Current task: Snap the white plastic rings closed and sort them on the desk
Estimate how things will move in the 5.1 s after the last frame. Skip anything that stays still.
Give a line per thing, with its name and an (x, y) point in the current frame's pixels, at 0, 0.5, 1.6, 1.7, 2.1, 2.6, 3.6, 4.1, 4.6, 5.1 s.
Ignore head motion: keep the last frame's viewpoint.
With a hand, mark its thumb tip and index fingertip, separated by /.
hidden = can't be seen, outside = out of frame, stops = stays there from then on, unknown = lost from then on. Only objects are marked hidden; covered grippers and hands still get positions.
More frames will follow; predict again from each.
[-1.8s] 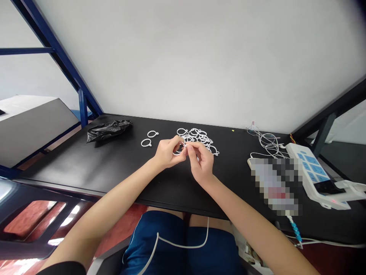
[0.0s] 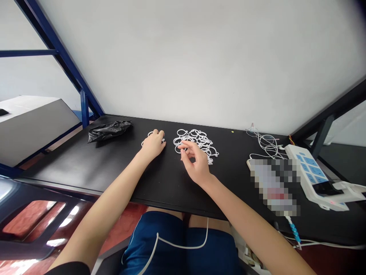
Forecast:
white plastic ring: (161, 141) hidden (153, 141) stops
left hand: (164, 142)/(164, 137) (166, 141)/(164, 138) (179, 151)/(178, 150) (178, 151)/(178, 150) (179, 152)/(179, 150) (180, 152)/(179, 151) (178, 142)/(180, 145) stops
right hand: (183, 152)/(180, 143) (183, 152)/(180, 143) (193, 144)/(191, 141) (198, 140)/(197, 138) (198, 140)/(197, 139) (198, 140)/(197, 140) (196, 141)/(193, 140) (189, 146)/(186, 140) (187, 146)/(183, 142) (183, 148)/(181, 149)

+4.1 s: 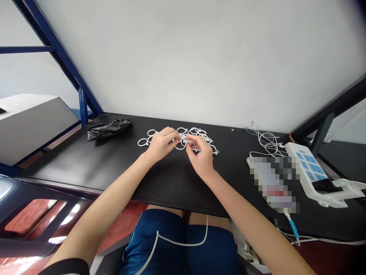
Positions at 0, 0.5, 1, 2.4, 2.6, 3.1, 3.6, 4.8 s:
left hand: (179, 138)/(179, 141) (179, 139)/(180, 142) (179, 140)/(180, 144) (185, 149)/(187, 133) (183, 146)/(186, 134) (184, 145)/(186, 144) (184, 144)/(185, 141) (186, 144)/(185, 135)
right hand: (189, 144)/(186, 138) (187, 144)/(183, 140) (183, 146)/(181, 147) (189, 142)/(187, 141) (190, 141)/(190, 139) (188, 143)/(185, 142) (185, 148)/(182, 142) (189, 141)/(186, 140)

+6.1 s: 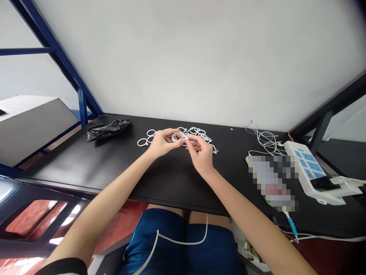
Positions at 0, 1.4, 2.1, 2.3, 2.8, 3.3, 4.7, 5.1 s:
white plastic ring: (178, 137) (182, 139) (181, 142) (181, 143) (183, 145) stops
left hand: (185, 142)/(183, 135) (184, 144)/(187, 133) (185, 145)/(185, 137) (186, 146)/(186, 137) (186, 148)/(188, 139) (188, 149)/(190, 140) stops

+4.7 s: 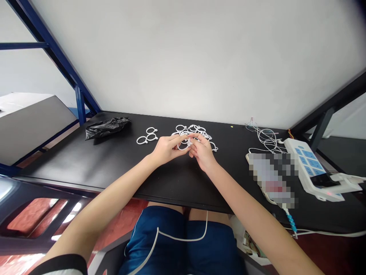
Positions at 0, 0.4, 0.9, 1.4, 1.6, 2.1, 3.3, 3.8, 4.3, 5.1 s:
white plastic ring: (184, 144) (184, 145) (183, 143) (183, 142) (180, 142) (182, 140) (182, 142) (182, 141) (181, 142) (149, 131)
left hand: (188, 147)/(190, 139) (189, 148)/(190, 138) (190, 148)/(188, 137) (187, 146)/(187, 136) (184, 145)/(182, 139) (185, 143)/(187, 140) (186, 143)/(188, 140) (185, 142)/(186, 141) (183, 144)/(182, 143) (149, 132)/(149, 131)
right hand: (189, 139)/(189, 137) (189, 139)/(188, 137) (190, 139)/(188, 137) (192, 137)/(190, 136) (198, 134)/(197, 131) (196, 135)/(195, 133) (186, 137)/(186, 139) (187, 138)/(190, 138) stops

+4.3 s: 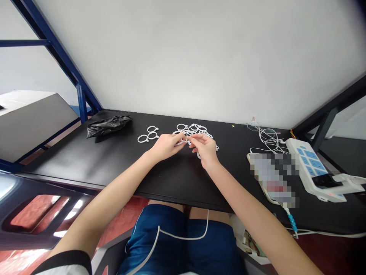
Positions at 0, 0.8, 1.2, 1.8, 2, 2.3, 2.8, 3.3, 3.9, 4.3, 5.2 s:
white plastic ring: (182, 141) (150, 129) (150, 131) (147, 134) stops
left hand: (184, 143)/(183, 142) (151, 131)/(151, 130) (150, 134)/(151, 132) (173, 137)/(175, 134) (175, 140)/(178, 137) (174, 139)/(177, 139) (177, 137)/(180, 137) (181, 140)/(184, 140) (182, 141)/(183, 143) (181, 141)/(184, 143) (175, 139)/(180, 146)

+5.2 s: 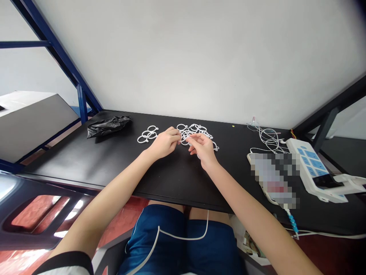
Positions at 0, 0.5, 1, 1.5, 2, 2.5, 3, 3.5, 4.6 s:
left hand: (174, 139)/(180, 146) (173, 140)/(178, 146) (171, 142)/(178, 146) (178, 142)/(184, 136) (182, 146)/(184, 142) (185, 146)/(185, 143) (185, 146)/(184, 144) (183, 145)/(182, 146) (182, 146)/(183, 144)
right hand: (187, 138)/(190, 137) (186, 138)/(189, 137) (186, 142)/(186, 144) (187, 143)/(187, 144) (185, 146)/(185, 146) (188, 144)/(185, 143) (189, 143)/(185, 143) (189, 143)/(185, 143) (182, 145)/(183, 148)

